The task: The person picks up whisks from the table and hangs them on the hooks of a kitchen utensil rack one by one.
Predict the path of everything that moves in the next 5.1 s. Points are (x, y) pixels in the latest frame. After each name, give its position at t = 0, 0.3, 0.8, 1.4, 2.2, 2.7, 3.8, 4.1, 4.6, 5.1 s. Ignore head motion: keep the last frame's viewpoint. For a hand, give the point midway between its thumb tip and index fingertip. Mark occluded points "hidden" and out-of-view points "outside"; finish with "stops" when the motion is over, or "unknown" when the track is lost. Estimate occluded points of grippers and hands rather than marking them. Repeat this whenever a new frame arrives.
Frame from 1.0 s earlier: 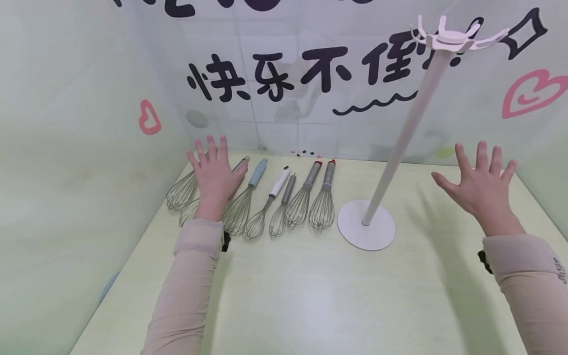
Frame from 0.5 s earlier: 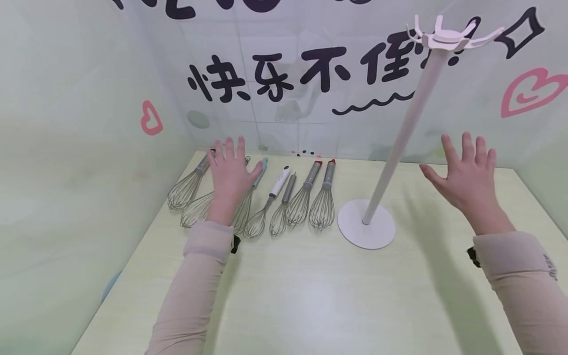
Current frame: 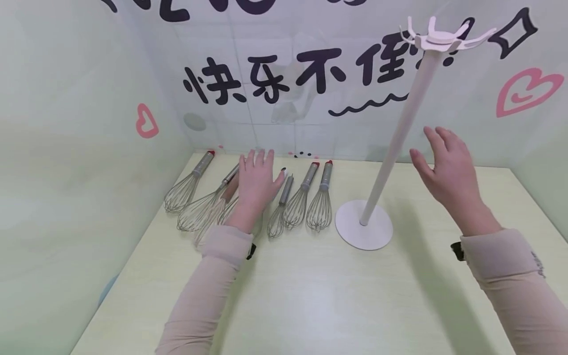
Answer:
steel whisk with red cap: (323, 194) (323, 194) (323, 194) (323, 194) (323, 194) (323, 194) (325, 195) (325, 195) (326, 193) (324, 182)
left hand: (270, 161) (282, 167) (299, 176) (311, 177) (319, 171) (321, 171) (321, 181) (322, 182) (321, 182) (316, 172)
right hand: (412, 140) (406, 134) (396, 132) (389, 135) stops

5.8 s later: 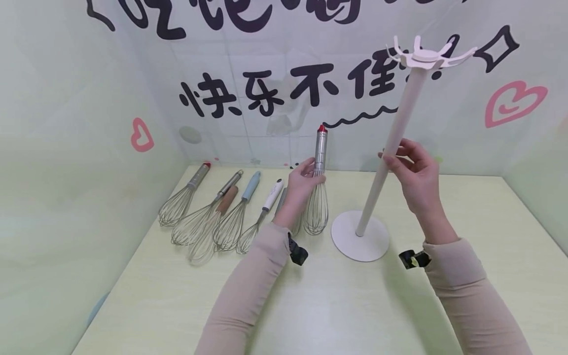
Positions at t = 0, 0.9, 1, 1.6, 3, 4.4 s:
steel whisk with red cap: (319, 177) (320, 171) (321, 171) (329, 170) (350, 142) (332, 119)
left hand: (311, 167) (313, 159) (314, 160) (322, 159) (344, 131) (333, 107)

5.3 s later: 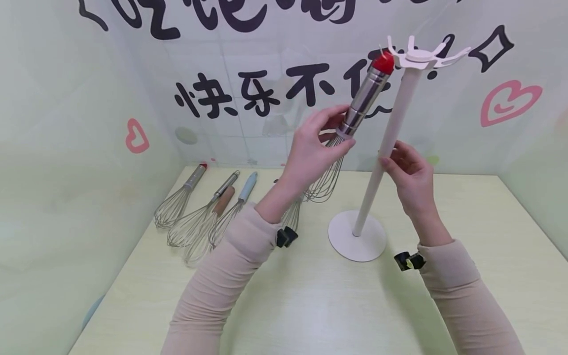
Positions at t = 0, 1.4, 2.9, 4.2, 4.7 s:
steel whisk with red cap: (346, 131) (349, 119) stops
white utensil rack with hooks: (383, 159) (383, 158) (382, 158) (372, 157) (366, 154)
left hand: (343, 125) (333, 147) (292, 180) unknown
right hand: (375, 150) (373, 153) (372, 157) (362, 154) (356, 152)

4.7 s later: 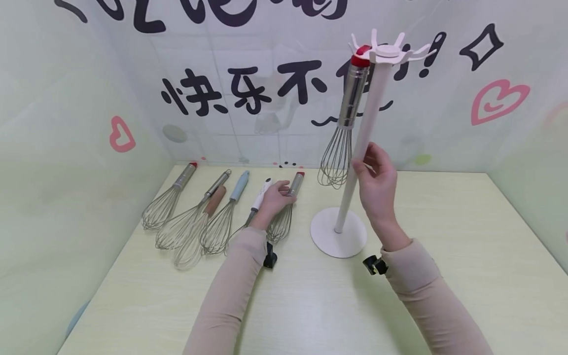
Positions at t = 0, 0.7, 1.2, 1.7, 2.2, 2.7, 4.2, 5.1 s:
steel whisk with red cap: (288, 204) (287, 203) (284, 196) (283, 188) (283, 181) (282, 173) (294, 151) (302, 131)
left hand: (285, 189) (281, 188) (278, 182) (276, 172) (274, 164) (273, 156) (285, 134) (294, 113)
right hand: (349, 151) (344, 148) (343, 148) (343, 150) (343, 151) (344, 152) (346, 133) (344, 135)

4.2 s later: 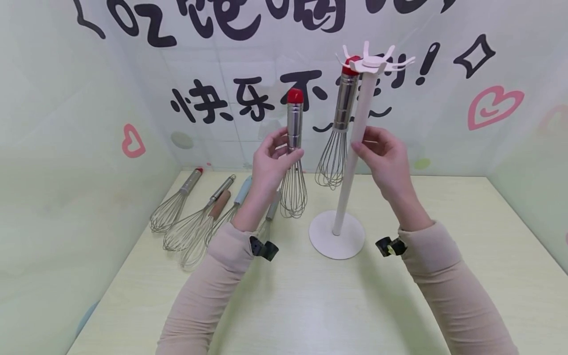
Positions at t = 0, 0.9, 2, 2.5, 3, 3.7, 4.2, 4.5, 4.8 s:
steel whisk with red cap: (295, 153) (301, 134) (303, 124) (294, 119) (305, 125) (324, 133) (330, 132) stops
left hand: (287, 139) (295, 119) (300, 110) (292, 108) (302, 115) (315, 132) (312, 140) (301, 153) (288, 170)

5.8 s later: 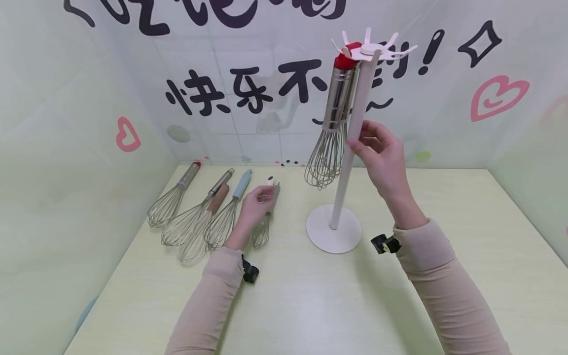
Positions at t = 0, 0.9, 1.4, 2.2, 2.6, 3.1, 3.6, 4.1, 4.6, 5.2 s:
small all-steel whisk: (268, 214) (268, 214) (268, 214) (271, 213) (270, 213) (273, 211) (272, 202) (271, 188) (267, 175) (267, 164)
left hand: (266, 193) (265, 200) (267, 201) (270, 203) (269, 204) (271, 202) (269, 192) (267, 177) (263, 161) (264, 152)

